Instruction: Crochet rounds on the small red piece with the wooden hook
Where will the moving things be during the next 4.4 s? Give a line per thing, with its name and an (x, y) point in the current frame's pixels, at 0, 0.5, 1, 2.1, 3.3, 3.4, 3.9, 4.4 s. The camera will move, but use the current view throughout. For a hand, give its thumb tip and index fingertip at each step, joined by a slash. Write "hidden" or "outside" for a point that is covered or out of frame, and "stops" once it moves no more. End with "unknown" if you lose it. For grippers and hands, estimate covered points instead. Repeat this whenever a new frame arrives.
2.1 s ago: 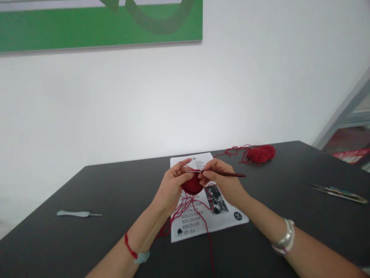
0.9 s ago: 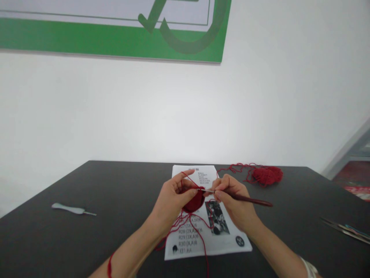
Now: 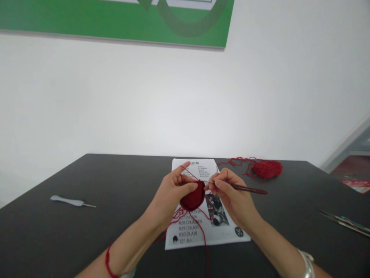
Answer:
small red crochet piece: (193, 197) (193, 199) (193, 194) (196, 199) (195, 196) (196, 201) (195, 201) (187, 207)
wooden crochet hook: (236, 187) (235, 186) (241, 198) (218, 216) (229, 186) (233, 197) (237, 194) (240, 190)
left hand: (201, 184)/(191, 163) (202, 186)/(193, 164) (202, 185)/(195, 163) (204, 187)/(196, 169) (203, 186)/(199, 164) (206, 187)/(199, 164) (201, 185)/(199, 168) (197, 195)/(203, 177)
right hand: (213, 180)/(217, 186) (214, 182)/(219, 186) (212, 187)/(219, 193) (205, 195)/(202, 204) (210, 183)/(214, 187) (206, 188)/(209, 192) (209, 187)/(214, 189) (212, 193)/(218, 193)

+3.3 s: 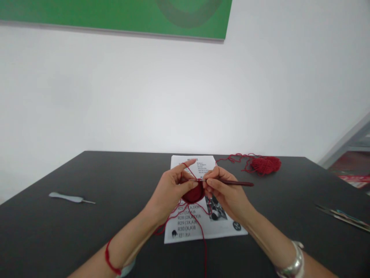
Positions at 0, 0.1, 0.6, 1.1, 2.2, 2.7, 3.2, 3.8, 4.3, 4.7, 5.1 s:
small red crochet piece: (193, 192) (194, 197) (193, 197) (184, 204) (193, 193) (192, 192) (192, 190) (194, 194) (191, 184) (191, 185) (193, 194)
wooden crochet hook: (227, 182) (231, 193) (235, 190) (237, 187) (230, 178) (238, 188) (225, 214) (223, 211) (232, 202) (235, 195) (227, 182)
left hand: (201, 182)/(197, 161) (204, 183)/(198, 161) (199, 182)/(197, 164) (195, 192)/(201, 173) (202, 186)/(201, 169) (199, 183)/(198, 168) (193, 181)/(194, 167) (203, 181)/(198, 165) (193, 177)/(194, 159) (191, 178)/(197, 162) (203, 183)/(200, 163)
right hand: (207, 180)/(211, 183) (204, 185)/(207, 188) (207, 183)/(211, 185) (210, 189)/(215, 189) (211, 175)/(215, 179) (210, 182)/(216, 186) (204, 191)/(204, 199) (203, 188)/(201, 195) (206, 184)/(209, 189) (207, 186)/(211, 192) (207, 179)/(212, 182)

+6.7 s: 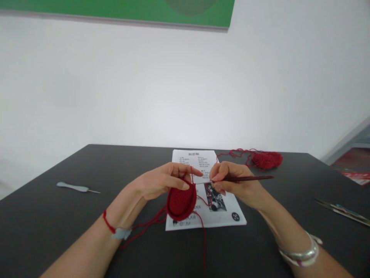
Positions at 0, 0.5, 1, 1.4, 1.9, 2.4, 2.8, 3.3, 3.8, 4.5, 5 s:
small red crochet piece: (182, 202) (185, 198) (195, 184) (195, 182) (196, 180) (195, 187) (192, 178) (193, 180) (197, 189) (186, 193) (181, 202)
wooden crochet hook: (240, 178) (233, 176) (231, 170) (239, 177) (227, 200) (217, 203) (234, 185) (233, 173) (218, 207) (237, 178) (240, 180)
left hand: (192, 190)/(204, 178) (194, 189)/(204, 178) (203, 175)/(203, 162) (201, 173)/(200, 159) (200, 173)/(199, 161) (204, 175)/(200, 160) (196, 170)/(195, 153) (198, 173)/(199, 157) (207, 177)/(204, 160) (195, 181)/(201, 166) (192, 191)/(204, 179)
right hand: (213, 187)/(219, 183) (217, 181)/(222, 180) (214, 166)/(218, 170) (212, 172)/(217, 176) (206, 180)/(205, 188) (204, 182)/(199, 188) (207, 175)/(211, 179) (211, 171)/(217, 174) (204, 184)/(200, 190) (209, 179)/(215, 178) (214, 189)/(220, 185)

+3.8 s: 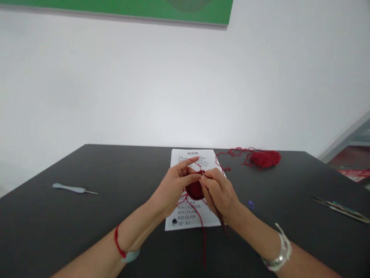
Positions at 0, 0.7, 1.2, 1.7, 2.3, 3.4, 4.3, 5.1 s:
small red crochet piece: (195, 188) (184, 192) (179, 202) (192, 182) (193, 183) (195, 188) (189, 172) (194, 188)
wooden crochet hook: (216, 207) (235, 177) (238, 178) (225, 170) (237, 174) (219, 206) (228, 198) (219, 204)
left hand: (205, 176)/(202, 159) (192, 181)/(199, 166) (190, 191)/(202, 178) (199, 175)/(201, 160) (199, 174)/(200, 159) (203, 176)/(201, 162) (191, 170)/(197, 155) (204, 174)/(199, 154)
right hand: (202, 183)/(198, 190) (207, 178)/(213, 177) (212, 188)/(218, 184) (209, 170)/(212, 172) (212, 170)/(216, 174) (203, 184)/(195, 190) (205, 179)/(206, 185) (202, 180)/(202, 186)

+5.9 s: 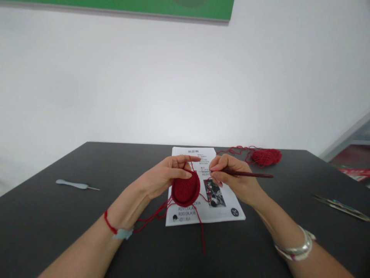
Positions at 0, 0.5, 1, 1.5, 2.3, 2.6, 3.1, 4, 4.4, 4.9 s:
small red crochet piece: (186, 188) (181, 200) (196, 180) (197, 179) (196, 184) (195, 183) (192, 170) (197, 187) (191, 185) (184, 195)
wooden crochet hook: (239, 174) (238, 175) (233, 168) (243, 175) (224, 196) (217, 204) (235, 170) (219, 203) (238, 174) (239, 175)
left hand: (195, 176)/(201, 161) (192, 190)/(205, 177) (205, 173)/(206, 158) (203, 170)/(201, 155) (205, 173)/(201, 155) (204, 170)/(200, 154) (193, 167)/(197, 149) (206, 174)/(202, 155) (197, 172)/(200, 155) (194, 184)/(205, 167)
right hand: (211, 174)/(217, 174) (216, 184)/(220, 181) (215, 164)/(219, 168) (214, 169)/(221, 174) (205, 179)/(204, 187) (205, 178)/(201, 186) (210, 168)/(215, 171) (205, 179)/(202, 185) (211, 171)/(216, 171) (214, 181)/(219, 178)

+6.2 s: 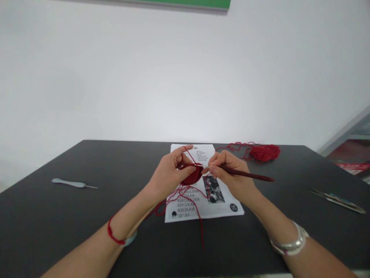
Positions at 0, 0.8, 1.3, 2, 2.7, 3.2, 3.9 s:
small red crochet piece: (191, 175) (192, 180) (189, 166) (194, 181) (182, 181) (172, 195) (192, 178)
wooden crochet hook: (239, 173) (214, 192) (232, 181) (227, 180) (231, 169) (230, 169) (231, 167)
left hand: (198, 167)/(196, 149) (201, 165)/(195, 150) (193, 164)/(194, 145) (204, 170)/(199, 149) (191, 170)/(195, 155) (184, 184)/(197, 169) (200, 172)/(200, 158)
right hand: (208, 168)/(214, 171) (201, 173)/(199, 180) (206, 170)/(208, 174) (202, 170)/(205, 174) (203, 168)/(209, 168) (204, 179)/(211, 175) (209, 166)/(215, 168)

